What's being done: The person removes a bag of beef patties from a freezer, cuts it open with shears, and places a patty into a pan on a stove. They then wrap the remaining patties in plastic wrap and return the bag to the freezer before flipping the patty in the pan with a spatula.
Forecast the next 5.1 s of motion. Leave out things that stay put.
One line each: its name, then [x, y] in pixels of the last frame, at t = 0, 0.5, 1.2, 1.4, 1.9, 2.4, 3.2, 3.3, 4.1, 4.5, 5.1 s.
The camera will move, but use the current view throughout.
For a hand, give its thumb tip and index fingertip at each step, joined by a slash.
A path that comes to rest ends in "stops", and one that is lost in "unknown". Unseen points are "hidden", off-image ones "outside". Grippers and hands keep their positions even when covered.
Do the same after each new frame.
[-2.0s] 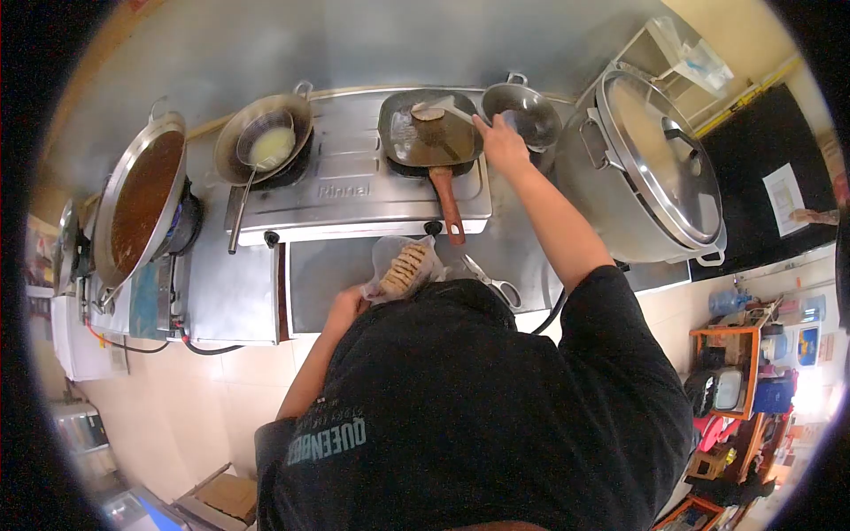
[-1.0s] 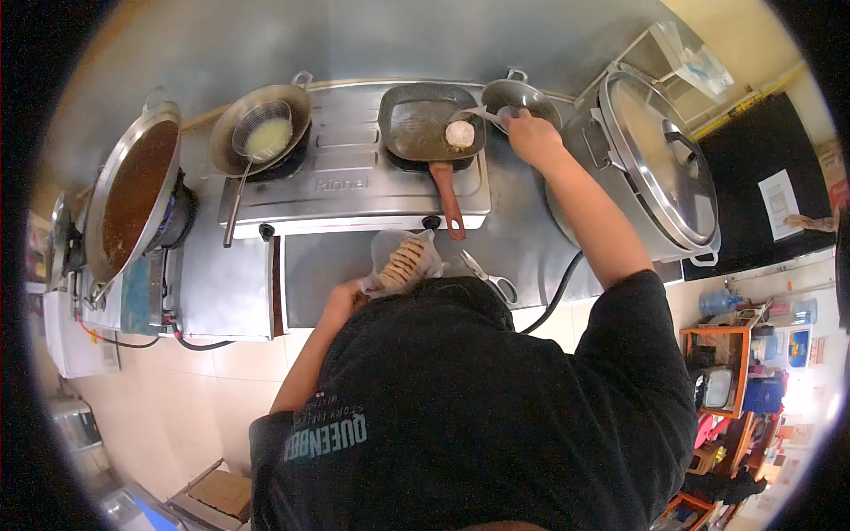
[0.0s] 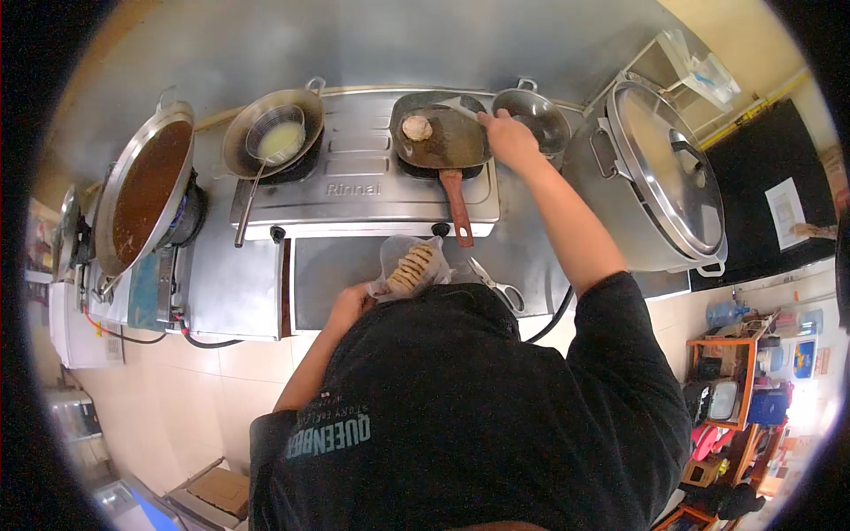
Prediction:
grey slotted spatula: [475, 115] [494, 133] [479, 142] [465, 153] [445, 174] [453, 175] [449, 175] [449, 176] [448, 180] [448, 180] hidden
round beef patty: [417, 127] [439, 155] [428, 137] [428, 137] [423, 137] [422, 137] [422, 137] [422, 137] [422, 137] hidden hidden
clear bag of beef patties: [410, 267] [411, 266] [411, 266] [411, 268] [410, 268] [412, 269] [411, 269] [410, 269] [413, 271] [364, 304] [176, 448]
left hand: [374, 296]/[381, 288] [373, 295]/[381, 286] [374, 296]/[382, 288] [373, 296]/[381, 286] [375, 297]/[381, 287] [373, 296]/[381, 289] [374, 296]/[382, 289] [373, 297]/[381, 289] [390, 292]/[385, 278] [338, 319]/[338, 306] [161, 464]/[164, 461]
right hand: [495, 132]/[481, 114] [524, 151]/[507, 129] [513, 161]/[495, 136] [494, 180]/[481, 153] [463, 214]/[465, 183] [452, 216]/[464, 185] [451, 220]/[463, 184] [449, 219]/[468, 182] [445, 289]/[452, 249] [376, 273]/[379, 269] [161, 415]/[175, 409]

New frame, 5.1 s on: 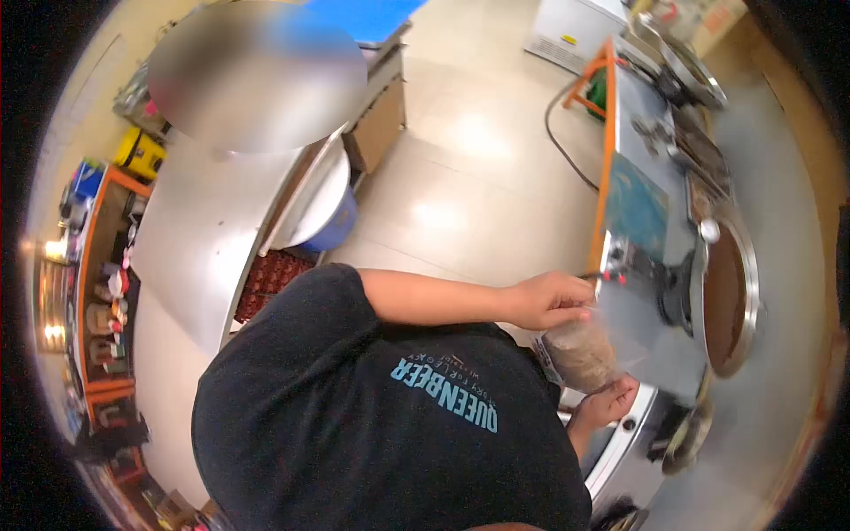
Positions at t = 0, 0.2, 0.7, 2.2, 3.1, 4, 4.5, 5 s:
clear bag of beef patties: [582, 353] [567, 276] [568, 68] outside outside outside [650, 2] outside
left hand: [584, 318]/[577, 311] [550, 227]/[541, 226] [533, 41]/[533, 52] outside outside [623, 10]/[624, 11] [627, 9]/[630, 10] outside
right hand: [626, 378]/[612, 380] [619, 292]/[607, 299] [607, 65]/[604, 76] outside outside outside [652, 3]/[653, 4] outside

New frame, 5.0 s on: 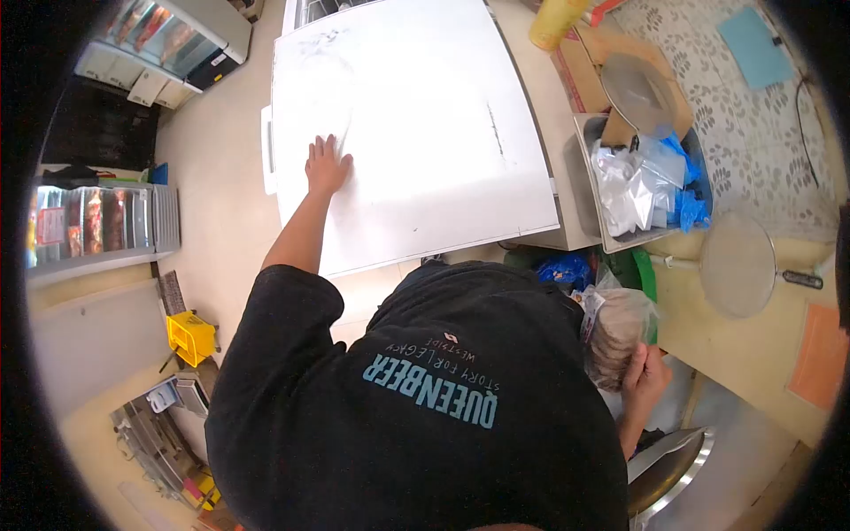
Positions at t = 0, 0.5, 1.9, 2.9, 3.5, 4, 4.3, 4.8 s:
clear bag of beef patties: [616, 336] [578, 264] [403, 170] [404, 145] [407, 153] stops
yellow roll of plastic wrap: [556, 20] [556, 20] [555, 7] [550, 158] [480, 213] [411, 229] stops
left hand: [345, 152]/[331, 133] [319, 168]/[305, 158] [361, 154]/[367, 149] [373, 111]/[370, 121] [386, 213]/[390, 216] [327, 221]/[327, 213] [343, 240]/[328, 212] [333, 232]/[334, 218]
right hand: [641, 341]/[640, 358] [589, 241]/[600, 262] outside [557, 167]/[575, 146] [528, 193]/[528, 190] [465, 215]/[465, 211] [460, 227]/[476, 198] [462, 240]/[474, 205]

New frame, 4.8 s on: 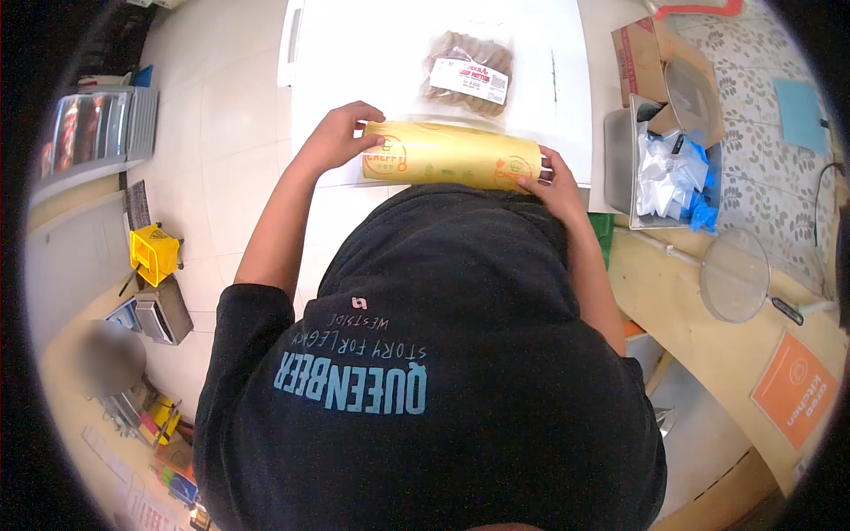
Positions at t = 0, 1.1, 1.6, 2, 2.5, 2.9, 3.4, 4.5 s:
left hand: [379, 134]/[381, 118] [426, 127]/[432, 119] [423, 136]/[428, 130] [415, 138]/[424, 133] [373, 131]/[380, 124] [371, 134]/[377, 125] [392, 138]/[397, 125] [418, 142]/[408, 136]
right hand: [519, 176]/[535, 144] [518, 176]/[535, 144] [519, 180]/[536, 145] [518, 182]/[537, 148] [471, 147]/[478, 136] [434, 142]/[439, 139] [439, 145]/[441, 140] [484, 151]/[490, 141]

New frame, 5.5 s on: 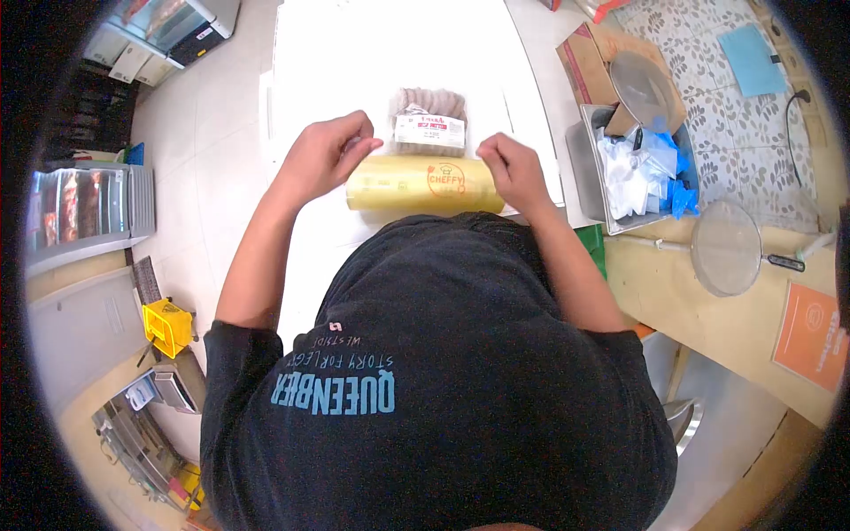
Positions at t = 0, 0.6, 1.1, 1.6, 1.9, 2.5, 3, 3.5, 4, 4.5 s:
clear bag of beef patties: [429, 121] [432, 113] [433, 112] [450, 104] [446, 139] [451, 156] [447, 150] [454, 150] [438, 162] [441, 161]
left hand: [377, 135]/[360, 137] [399, 87]/[384, 92] [400, 78]/[398, 91] [400, 79]/[396, 65] [424, 171]/[393, 74] [442, 165]/[430, 123] [440, 125]/[416, 111] [439, 108]/[431, 105] [419, 98]/[425, 113] [458, 103]/[469, 93]
right hand: [479, 146]/[484, 148] [458, 93]/[473, 97] [447, 92]/[459, 94] [456, 124]/[477, 76] [456, 160]/[476, 106] [455, 180]/[473, 125] [466, 135]/[462, 115] [489, 122]/[477, 92] [464, 87]/[457, 94] [471, 93]/[458, 90]

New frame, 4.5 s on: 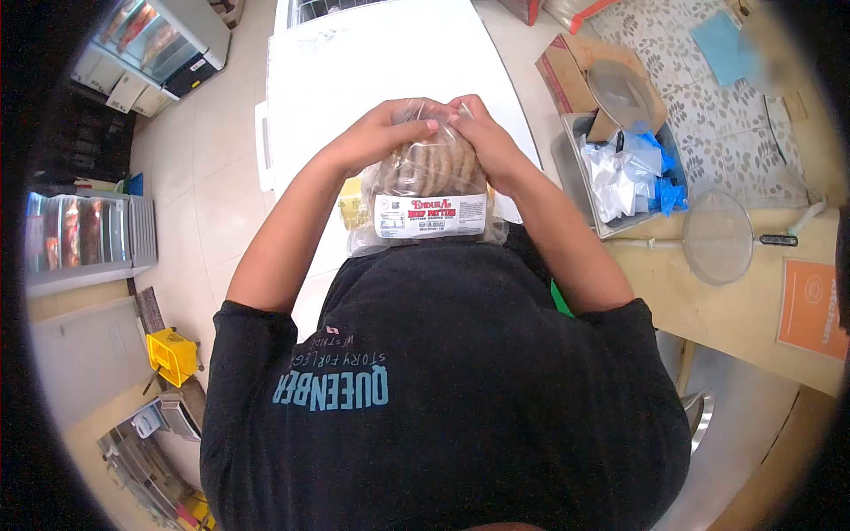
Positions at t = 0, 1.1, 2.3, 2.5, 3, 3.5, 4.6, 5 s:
clear bag of beef patties: [428, 179] [421, 216] [415, 172] [408, 178] [400, 184] [399, 190] [401, 152] [394, 149]
yellow roll of plastic wrap: [356, 206] [356, 206] [356, 206] [356, 206] [356, 206] [356, 206] [381, 188] [370, 192]
left hand: [438, 123]/[448, 114] [388, 176]/[401, 186] [350, 154]/[387, 170] [352, 167]/[372, 180] [339, 158]/[382, 162] [330, 174]/[348, 172] [357, 199]/[358, 173] [354, 183]/[351, 167]
right hand: [450, 114]/[438, 112] [425, 167]/[416, 181] [478, 115]/[428, 129] [456, 127]/[424, 145] [458, 143]/[447, 144] [420, 141]/[436, 140] [390, 165]/[385, 132] [395, 166]/[376, 123]

